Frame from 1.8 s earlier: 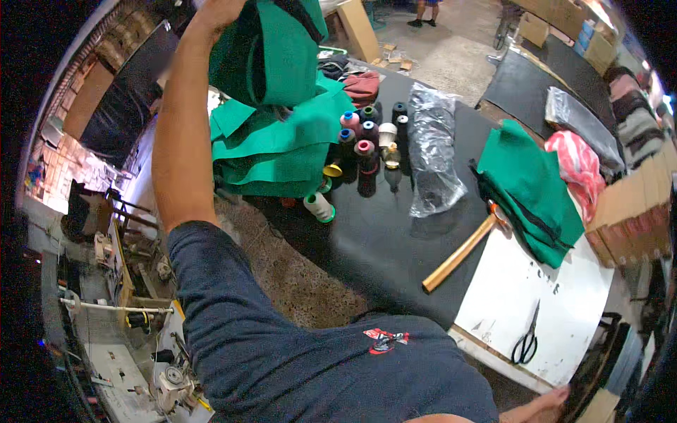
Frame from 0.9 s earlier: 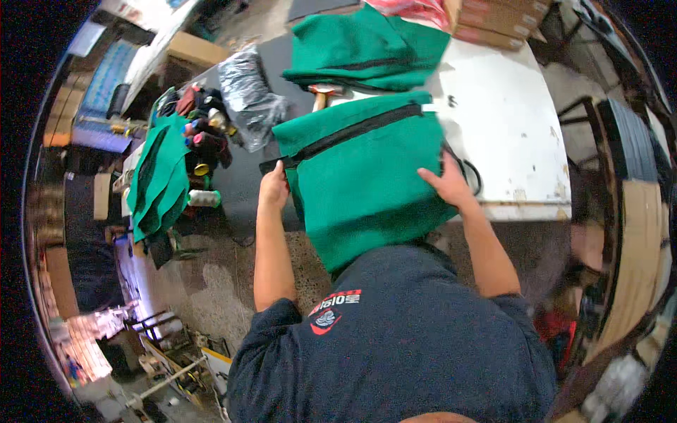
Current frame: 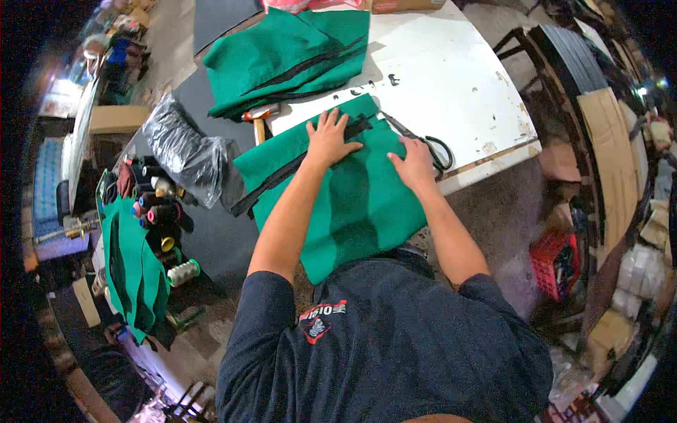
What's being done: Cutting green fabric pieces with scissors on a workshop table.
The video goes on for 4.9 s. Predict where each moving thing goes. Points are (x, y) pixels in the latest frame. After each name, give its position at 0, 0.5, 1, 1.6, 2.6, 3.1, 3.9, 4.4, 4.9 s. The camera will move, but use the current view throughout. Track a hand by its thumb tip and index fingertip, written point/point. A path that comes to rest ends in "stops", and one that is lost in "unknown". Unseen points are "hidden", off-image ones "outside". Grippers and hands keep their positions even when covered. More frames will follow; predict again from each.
green fabric panel with black strip: (338, 190) (335, 187) (334, 189) (316, 179) (307, 86) (327, 143) (322, 136) stops
left hand: (358, 146)/(345, 116) (349, 144)/(343, 130) (349, 131)/(348, 129) (258, 111)/(257, 102) (190, 111)/(197, 107) (345, 215)/(342, 188) (344, 188)/(336, 183) (348, 197)/(339, 185) (342, 193)/(335, 183)
right hand: (393, 156)/(403, 140) (386, 157)/(388, 141) (403, 153)/(404, 135) (462, 145)/(449, 134) (423, 151)/(404, 135) (382, 171)/(381, 160) (373, 204)/(370, 193) (376, 221)/(372, 208) (375, 212)/(369, 200)

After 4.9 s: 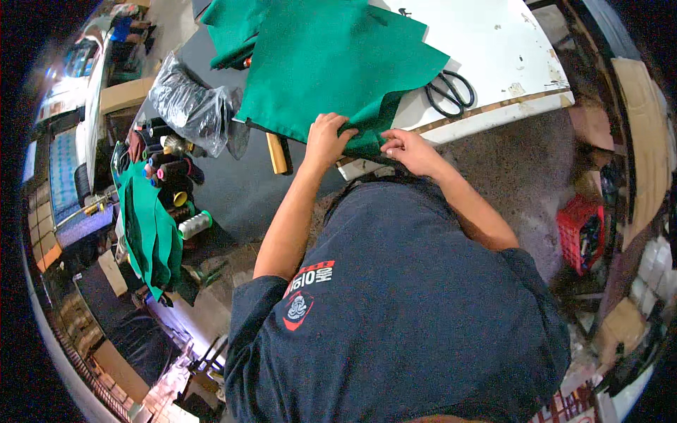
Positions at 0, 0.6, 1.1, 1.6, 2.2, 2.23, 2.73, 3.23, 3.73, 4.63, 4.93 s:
green fabric panel with black strip: (333, 74) (336, 82) (341, 77) (281, 85) (225, 117) (220, 119) (218, 111) (179, 130) (108, 110) (298, 95) (287, 94)
left hand: (353, 131)/(346, 121) (292, 133)/(279, 136) (252, 107)/(247, 104) (246, 94)/(235, 88) (218, 94)/(202, 81) (215, 95)/(198, 84) (211, 97)/(196, 70) (160, 103)/(140, 80) unknown
right hand: (389, 152)/(383, 138) (408, 140)/(402, 130) (424, 135)/(421, 127) (427, 98)/(423, 86) (257, 78)/(216, 40) (253, 76)/(208, 43) (246, 24)/(223, 11) (192, 42)/(162, 24) unknown

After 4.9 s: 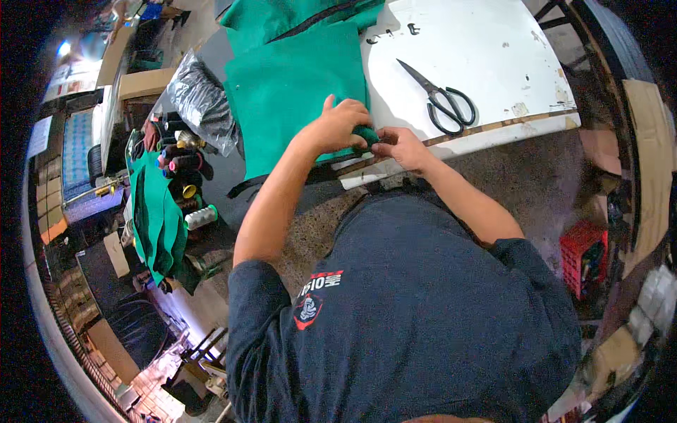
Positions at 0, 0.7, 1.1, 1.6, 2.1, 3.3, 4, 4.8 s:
green fabric panel with black strip: (296, 100) (310, 109) (312, 112) (315, 104) (312, 105) (307, 107) (310, 104) (304, 105)
black scissors: (438, 95) (438, 95) (438, 95) (436, 93) (422, 160) (401, 173) (393, 172) (444, 181)
left hand: (362, 144)/(372, 122) (371, 157)/(386, 160) (386, 147)/(392, 148) (389, 133)/(394, 133) (393, 123)/(396, 127) (393, 136)/(391, 134) (389, 139)/(386, 139) (377, 147)/(381, 148)
right hand: (373, 149)/(371, 142) (387, 148)/(385, 149) (398, 145)/(397, 144) (449, 115)/(457, 96) (428, 180)/(424, 179) (395, 193)/(411, 201) (382, 191)/(397, 201) (444, 190)/(433, 198)

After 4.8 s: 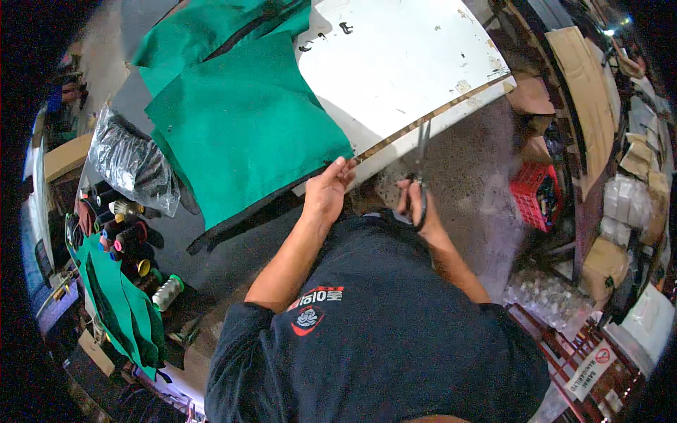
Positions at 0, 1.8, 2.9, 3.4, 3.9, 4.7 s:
green fabric panel with black strip: (245, 135) (196, 360) hidden hidden hidden (171, 71)
green fabric panel with black strip: (217, 32) (217, 32) (205, 42) (215, 29) outside (410, 51)
black scissors: (420, 178) (457, 57) stops
left hand: (336, 161)/(340, 161) outside unknown
right hand: (414, 184)/(403, 195) (205, 92)/(181, 69) (226, 96)/(212, 94) (213, 34)/(205, 31) unknown

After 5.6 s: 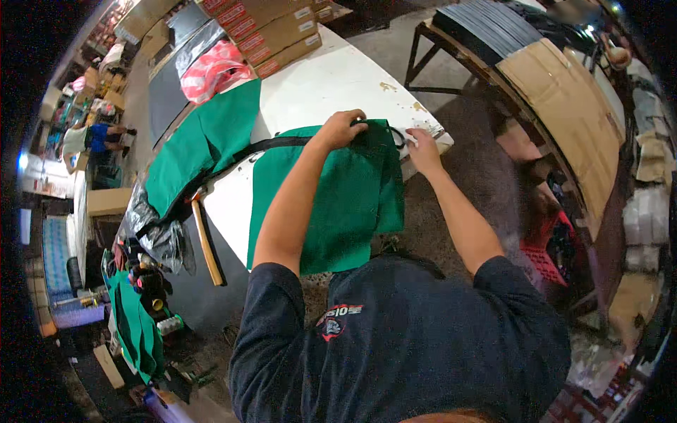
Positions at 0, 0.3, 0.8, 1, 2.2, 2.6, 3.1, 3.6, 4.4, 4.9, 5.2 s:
green fabric panel with black strip: (328, 196) (325, 190) (319, 180) (319, 181) (309, 190) (305, 192) (307, 191) (305, 188) (310, 185) (318, 186) (324, 186)
black scissors: (396, 137) (389, 128) (427, 140) (423, 177) (377, 173) (377, 174) (379, 179) (378, 175) (377, 175) (487, 188) (494, 220)
left hand: (365, 127)/(362, 123) (355, 120)/(358, 117) (365, 116)/(362, 119) (363, 113)/(363, 118) (355, 131)/(353, 128) (354, 136)/(353, 130) (355, 133)/(357, 129) (357, 132)/(357, 133) (359, 128)/(360, 131) (336, 146)/(337, 115) (330, 159)/(332, 133)
right hand: (407, 137)/(408, 129) (388, 139)/(385, 128) (427, 154)/(432, 150) (417, 177)/(404, 172) (363, 190)/(369, 190) (374, 181)/(370, 192) (364, 196)/(377, 202) (371, 185)/(370, 190) (362, 191)/(367, 197) (488, 179)/(472, 192) (491, 215)/(482, 225)

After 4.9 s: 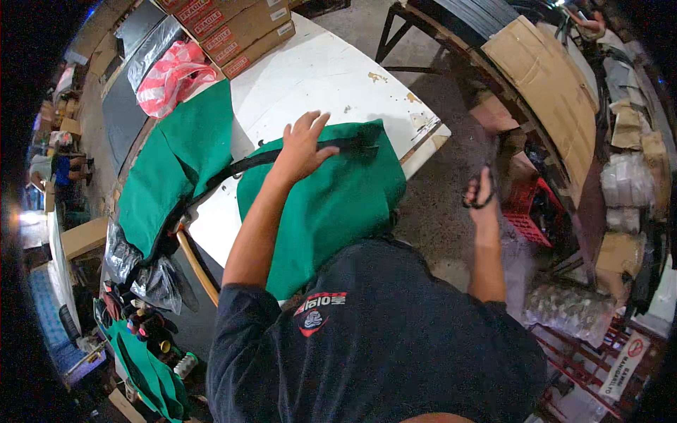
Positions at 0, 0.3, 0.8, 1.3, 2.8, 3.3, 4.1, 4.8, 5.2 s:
green fabric panel with black strip: (323, 201) (323, 196) (324, 196) (344, 177) (276, 199) (276, 182) (282, 182) (140, 220) (56, 277)
black scissors: (487, 178) (489, 202) (425, 123) (405, 118) stops
left hand: (334, 152)/(332, 118) (323, 164)/(323, 135) (322, 140)/(321, 135) (306, 108)/(280, 112) (299, 257)/(295, 236) (289, 225)/(282, 231) (285, 248)/(282, 234) unknown
right hand: (489, 171)/(473, 183) (486, 198)/(478, 208) (430, 140)/(441, 141) (407, 125)/(409, 114) (336, 220)/(329, 219) (352, 173)/(342, 171) (386, 135)/(383, 123) (379, 136)/(378, 118) (335, 183)/(333, 164)

